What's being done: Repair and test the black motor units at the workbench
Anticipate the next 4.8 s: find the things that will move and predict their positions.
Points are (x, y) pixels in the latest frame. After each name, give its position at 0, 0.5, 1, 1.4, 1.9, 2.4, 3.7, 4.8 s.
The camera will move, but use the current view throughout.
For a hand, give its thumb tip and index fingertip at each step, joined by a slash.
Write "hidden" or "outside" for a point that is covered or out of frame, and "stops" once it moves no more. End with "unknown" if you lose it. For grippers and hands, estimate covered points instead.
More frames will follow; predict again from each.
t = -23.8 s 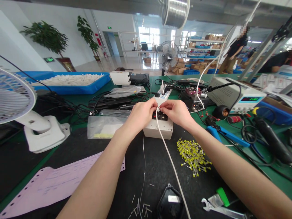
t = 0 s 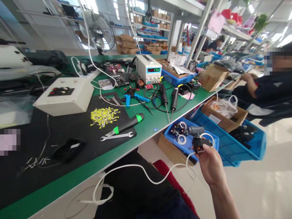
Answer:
black motor unit: (201, 145) (204, 146) (201, 146) (200, 147) (193, 151) (196, 154) (192, 158) (181, 154)
white cable: (153, 181) (136, 193) (142, 196) (133, 191) (136, 185) (136, 182) (126, 184) (124, 181)
right hand: (203, 145)/(200, 141) (201, 147)/(207, 138) (199, 147)/(202, 145) (207, 146)/(200, 144) (200, 148)/(190, 149) (202, 150)/(193, 149) (198, 151)/(186, 149) unknown

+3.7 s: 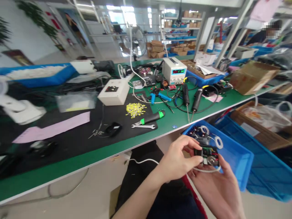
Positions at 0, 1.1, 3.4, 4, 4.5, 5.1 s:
black motor unit: (208, 158) (197, 152) hidden hidden (178, 147) (177, 143)
white cable: (147, 161) (144, 162) hidden hidden (142, 164) (148, 157)
left hand: (200, 159)/(202, 152) (211, 170)/(189, 142) unknown

